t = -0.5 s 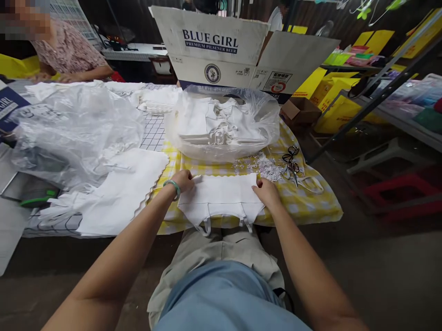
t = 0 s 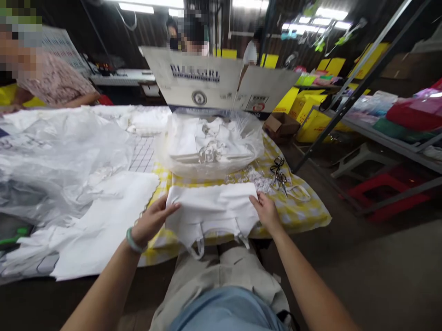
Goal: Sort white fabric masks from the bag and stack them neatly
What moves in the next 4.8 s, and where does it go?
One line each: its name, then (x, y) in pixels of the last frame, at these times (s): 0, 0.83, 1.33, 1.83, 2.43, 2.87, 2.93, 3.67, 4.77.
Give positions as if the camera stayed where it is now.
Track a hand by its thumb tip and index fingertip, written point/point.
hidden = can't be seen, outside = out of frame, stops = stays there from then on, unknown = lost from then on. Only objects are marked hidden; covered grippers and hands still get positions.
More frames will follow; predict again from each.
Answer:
thin stack of white fabric pieces: (213, 211) (188, 124) (213, 148) (214, 154) (218, 155) (220, 159) (221, 159) (221, 155) (224, 153)
right hand: (250, 195)/(248, 193) (223, 139)/(221, 137) (237, 129)/(239, 126) (233, 127)/(230, 123) (229, 124)/(230, 124) (229, 125)/(230, 124) (229, 128)/(229, 126) (232, 123)/(229, 122) unknown

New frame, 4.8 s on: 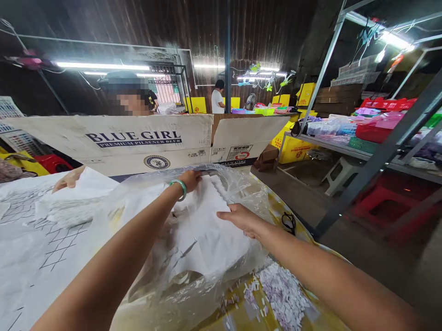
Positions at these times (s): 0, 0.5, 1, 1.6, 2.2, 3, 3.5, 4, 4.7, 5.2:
thin stack of white fabric pieces: (211, 225) (209, 219) (213, 220) (216, 213) stops
left hand: (200, 178)/(202, 180) (209, 176)/(210, 175) (212, 177)/(210, 174) (206, 192)/(206, 183) unknown

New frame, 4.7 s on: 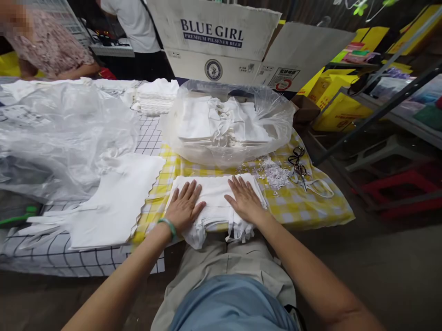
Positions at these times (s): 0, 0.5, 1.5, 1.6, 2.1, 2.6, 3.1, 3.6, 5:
thick stack of white fabric pieces: (215, 198) (215, 201) (214, 196) (215, 195) (210, 193) (210, 196) (215, 194) (214, 191) (232, 249)
left hand: (203, 202)/(202, 187) (179, 187)/(174, 185) (179, 189)/(175, 187) (179, 191)/(180, 189) (178, 190)/(175, 192) (180, 191)/(171, 190) (182, 195)/(182, 186) (184, 187)/(182, 186) (139, 226)/(146, 203)
right hand: (226, 196)/(228, 181) (248, 182)/(250, 182) (244, 180)/(249, 178) (244, 181)/(247, 180) (246, 187)/(241, 175) (246, 184)/(249, 182) (247, 189)/(242, 186) (241, 183)/(244, 175) (321, 215)/(307, 197)

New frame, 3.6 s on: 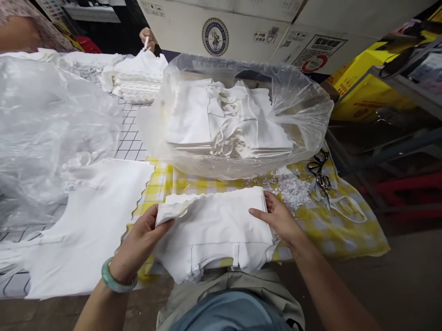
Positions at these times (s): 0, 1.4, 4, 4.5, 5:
thick stack of white fabric pieces: (215, 225) hidden (281, 95) (281, 111) (276, 113)
right hand: (252, 209)/(255, 193) outside/(403, 316) (271, 130)/(268, 132) (281, 126)/(277, 137) (282, 124)/(279, 134)

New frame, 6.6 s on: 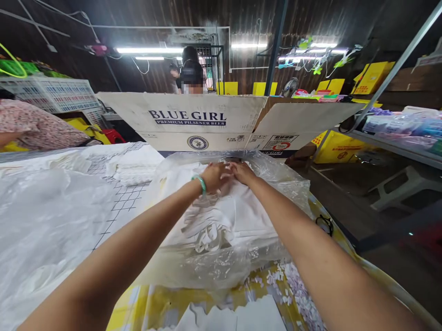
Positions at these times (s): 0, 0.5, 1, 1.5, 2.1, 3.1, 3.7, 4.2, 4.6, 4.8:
small stack of white fabric pieces: (249, 317) (249, 317) (249, 317) (249, 317) (249, 317) (249, 317) outside outside stops
left hand: (229, 175)/(230, 172) (195, 184)/(197, 173) (201, 185)/(194, 171) (202, 184)/(193, 171) (204, 183)/(196, 171) outside outside/(270, 310) outside outside outside
right hand: (231, 163)/(229, 163) (208, 182)/(203, 178) (210, 188)/(208, 184) (215, 204)/(213, 206) (214, 191)/(215, 179) outside outside outside outside outside

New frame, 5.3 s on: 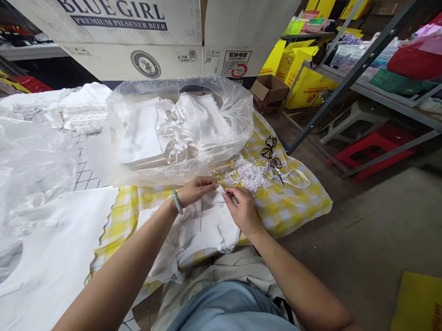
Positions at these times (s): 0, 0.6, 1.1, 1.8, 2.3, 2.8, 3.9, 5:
small stack of white fabric pieces: (205, 225) (210, 219) (202, 223) (187, 228) (191, 234) (189, 235) (183, 239) (171, 120)
single crumpled white fabric piece: (169, 244) (160, 231) (164, 231) (42, 247) stops
left hand: (221, 185)/(217, 192) (196, 211)/(196, 208) (139, 217)/(129, 205) (138, 203)/(139, 189) (210, 205)/(214, 198) (209, 192)/(206, 197) (140, 255)/(132, 248) (130, 143)/(137, 147)
right hand: (224, 195)/(223, 193) (226, 191)/(227, 190) (224, 192)/(226, 190) (222, 195)/(223, 192) (216, 200)/(218, 198) (215, 202)/(208, 200) (186, 237)/(199, 214) (140, 29)/(142, 34)

